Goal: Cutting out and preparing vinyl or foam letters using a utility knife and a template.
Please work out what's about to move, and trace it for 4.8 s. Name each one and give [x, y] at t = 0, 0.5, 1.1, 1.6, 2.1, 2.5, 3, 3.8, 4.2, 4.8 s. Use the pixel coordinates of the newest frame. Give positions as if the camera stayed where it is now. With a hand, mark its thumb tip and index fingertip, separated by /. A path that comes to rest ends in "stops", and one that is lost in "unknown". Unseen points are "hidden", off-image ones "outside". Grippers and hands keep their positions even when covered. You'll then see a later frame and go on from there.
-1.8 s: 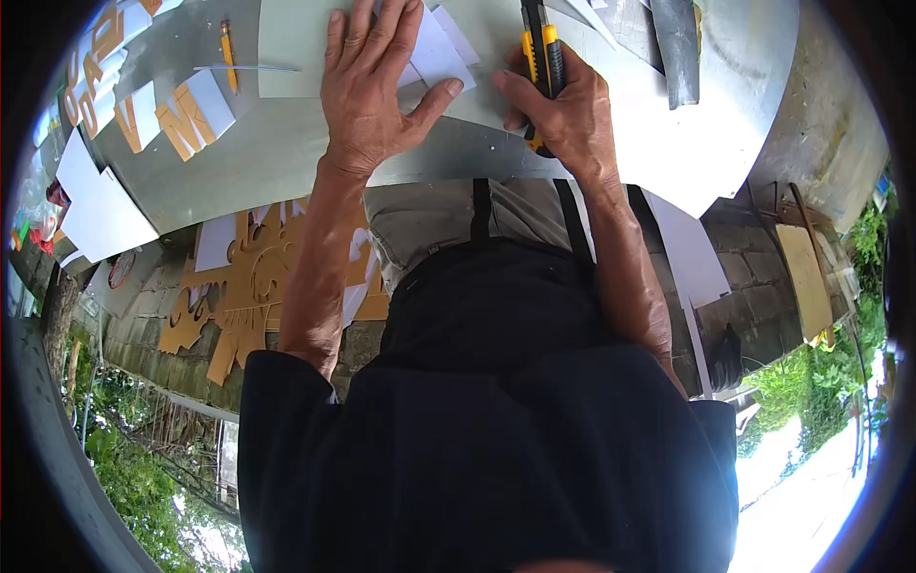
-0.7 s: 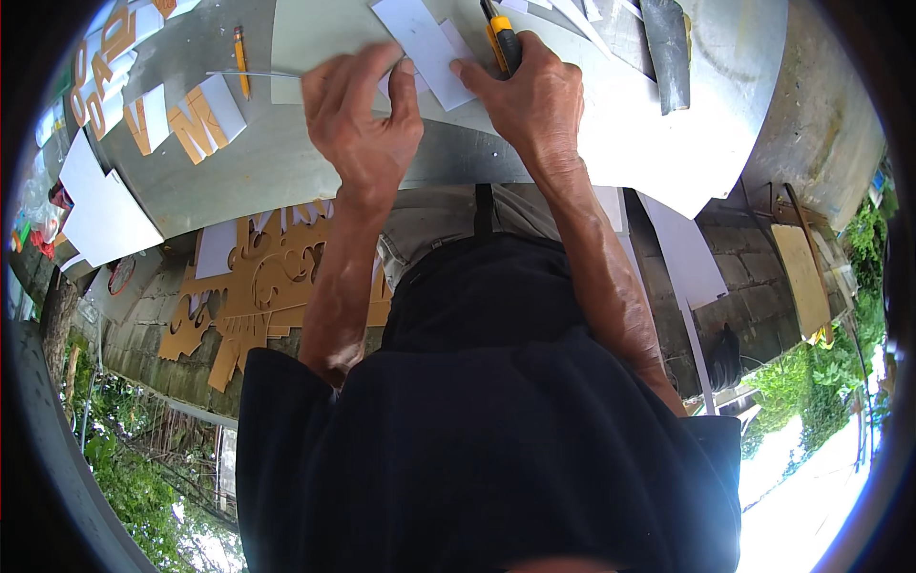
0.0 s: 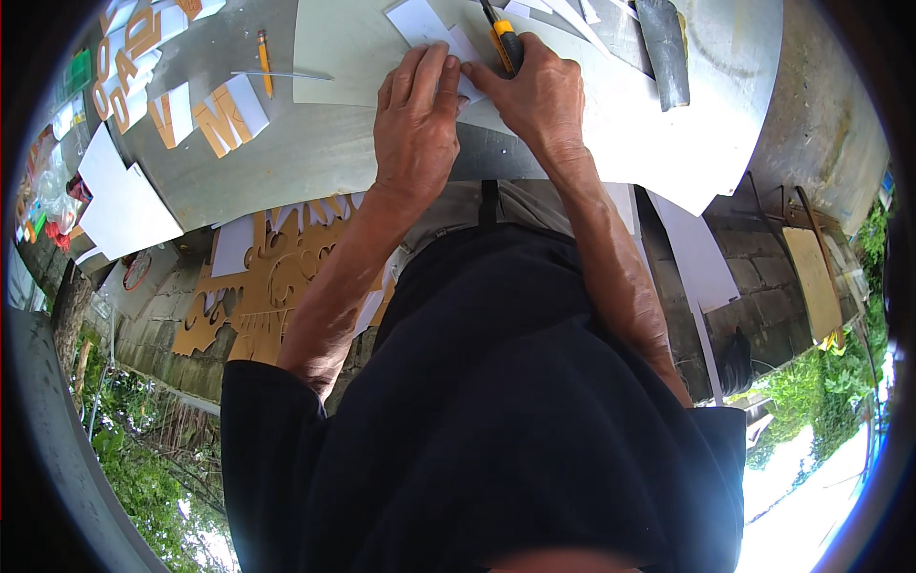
yellow and black utility knife: [508, 47] [496, 66] [484, 68] [481, 75] [482, 85] [488, 96] [497, 114] [523, 133] [486, 65] [483, 67]
right hand: [471, 71]/[514, 58] [488, 88]/[514, 95] [479, 91]/[505, 98] [488, 108]/[502, 105] [494, 123]/[505, 113] [502, 131]/[509, 121] [511, 151]/[520, 142] [514, 159]/[538, 167] [479, 87]/[505, 94] [479, 95]/[503, 96]

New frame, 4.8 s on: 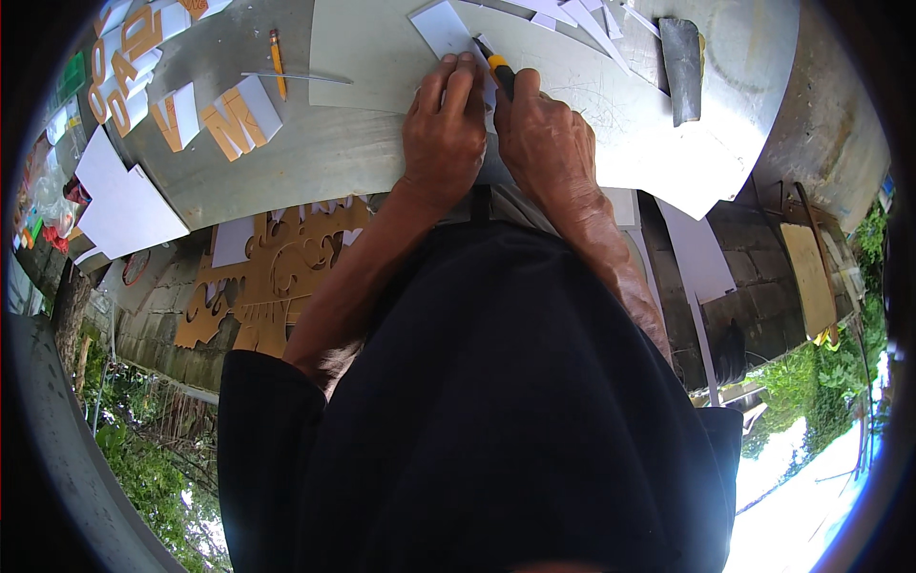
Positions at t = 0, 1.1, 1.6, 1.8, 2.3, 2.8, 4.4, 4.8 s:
yellow and black utility knife: [504, 76] [524, 127] [610, 87] [532, 52] [624, 29] [573, 72] [581, 78] [539, 62]
rectangular white straightedge template: [452, 47] [460, 46] [413, 67] [401, 70] [390, 61] [390, 61] [449, 102] [426, 92]
white foam letter A piece: [485, 59] [485, 59] [485, 59] [485, 59] [466, 78] [498, 96] [499, 61] [499, 61]
left hand: [473, 102]/[476, 69] [465, 102]/[481, 68] [414, 101]/[412, 69] [414, 110]/[397, 72] [443, 97]/[443, 59] [447, 83]/[486, 62] [445, 88]/[440, 87] [426, 77]/[424, 75]
right hand: [500, 104]/[523, 106] [532, 155]/[541, 157] [589, 100]/[609, 102] [524, 69]/[536, 40] [595, 39]/[621, 48] [543, 83]/[556, 75] [548, 99]/[565, 91] [521, 79]/[540, 56]

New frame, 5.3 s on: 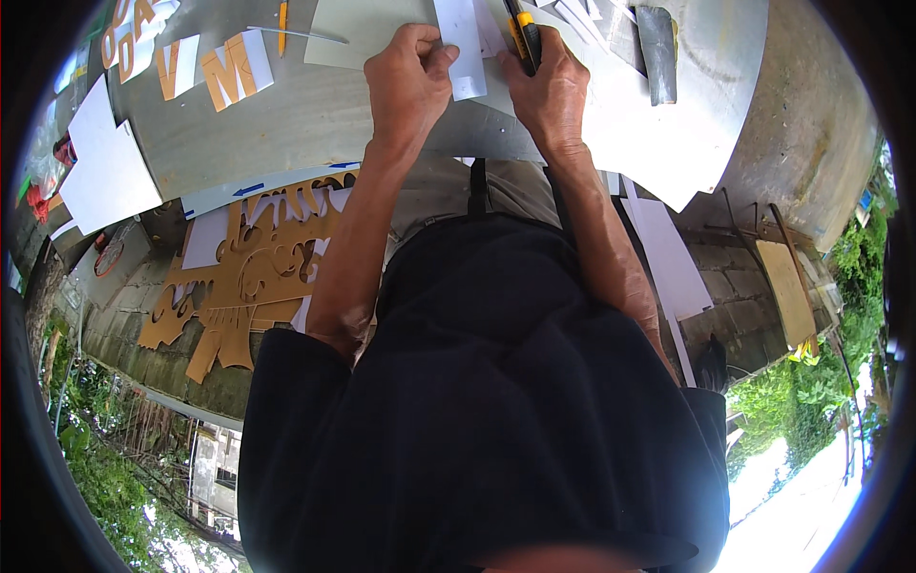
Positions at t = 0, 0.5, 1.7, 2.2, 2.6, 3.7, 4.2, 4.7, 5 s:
yellow and black utility knife: [527, 37] [550, 52] [539, 50] stops
rectangular white straightedge template: [461, 42] [470, 45] [482, 41] stops
left hand: [452, 48]/[435, 37] [474, 67]/[456, 6] [480, 73]/[455, 10] [479, 72]/[454, 12] [479, 71]/[454, 15] [479, 78]/[463, 19] unknown

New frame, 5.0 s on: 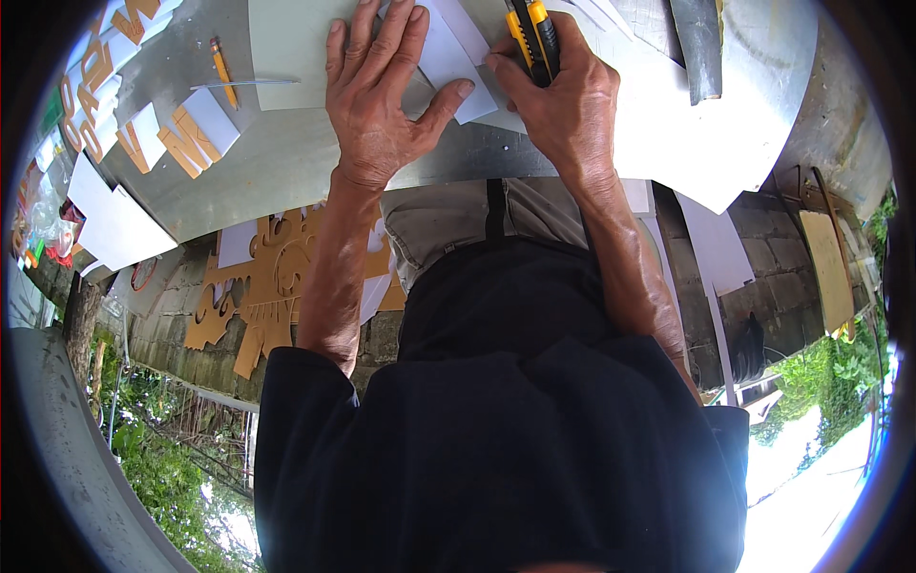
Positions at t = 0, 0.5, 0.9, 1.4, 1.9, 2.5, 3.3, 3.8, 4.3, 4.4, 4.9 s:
yellow and black utility knife: [535, 40] [535, 42] [528, 51] [492, 64] [488, 63] [485, 71] [496, 102] [505, 118] [514, 103] [497, 81] [490, 67]
right hand: [494, 58]/[521, 29] [492, 61]/[520, 33] [504, 77]/[533, 60] [487, 89]/[513, 94] [488, 89]/[512, 95] [488, 107]/[509, 104] [513, 137]/[522, 132] [519, 151]/[528, 147] [502, 131]/[529, 135] [489, 109]/[518, 113] [477, 91]/[509, 96]

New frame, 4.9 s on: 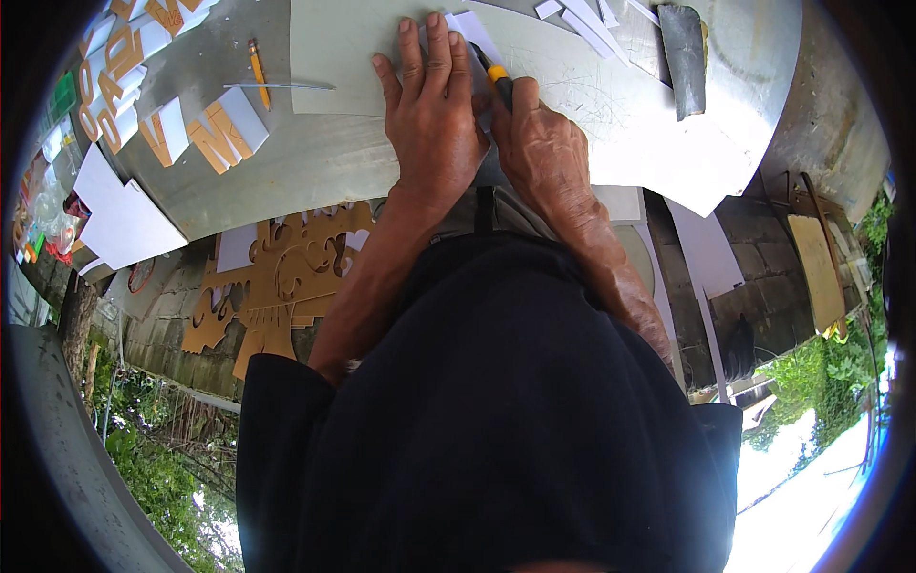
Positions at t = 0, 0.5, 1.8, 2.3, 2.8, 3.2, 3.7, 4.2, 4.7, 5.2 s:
yellow and black utility knife: [504, 86] [494, 80] [519, 127] [538, 110] [506, 80] [498, 75] [505, 89] [529, 138] [550, 67] [487, 31]
rectangular white straightedge template: [474, 70] [471, 70] [477, 72] [480, 66] [478, 72] [479, 71] [482, 75] [482, 73] [377, 72] [371, 71]
left hand: [474, 98]/[456, 40] [471, 94]/[457, 40] [478, 97]/[459, 41] [479, 89]/[460, 36] [476, 91]/[461, 36] [475, 85]/[461, 36] [480, 87]/[462, 35] [482, 88]/[463, 36] [391, 94]/[363, 53] [393, 87]/[319, 46]
right hand: [492, 107]/[519, 112] [483, 110]/[514, 112] [527, 155]/[536, 157] [527, 134]/[551, 137] [496, 103]/[523, 102] [489, 105]/[513, 106] [506, 120]/[522, 116] [533, 170]/[546, 166] [512, 91]/[554, 83] [488, 57]/[499, 28]

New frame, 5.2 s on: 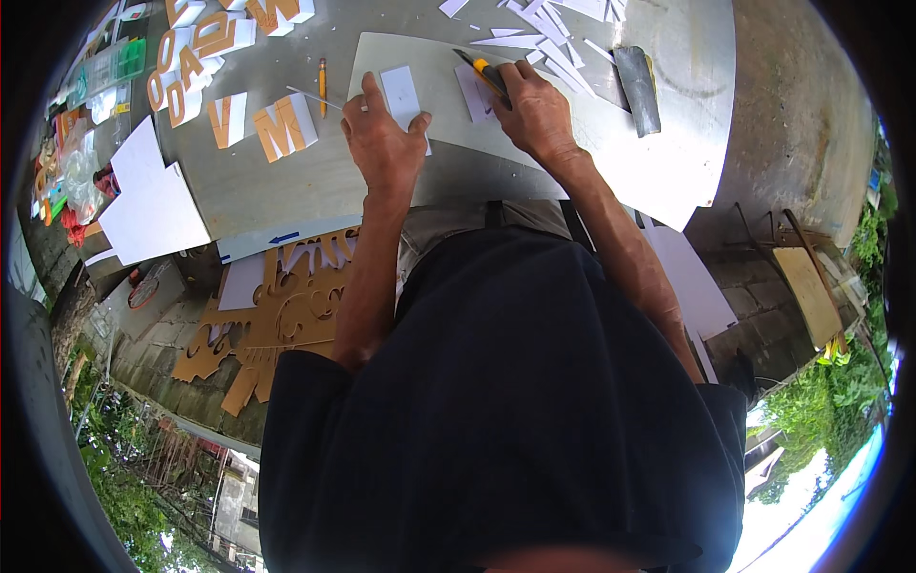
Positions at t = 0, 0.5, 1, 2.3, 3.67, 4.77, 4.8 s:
yellow and black utility knife: [492, 80] [546, 125] [493, 151] [533, 112] stops
rectangular white straightedge template: [405, 105] [424, 103] [465, 103] [470, 110] hidden [466, 111] [466, 111]
left hand: [420, 121]/[370, 78] [422, 105]/[411, 101] [453, 101]/[437, 87] [477, 126]/[461, 70] unknown
right hand: [493, 101]/[502, 78] [515, 134]/[531, 138] [477, 162]/[499, 136] [506, 112]/[522, 110] stops

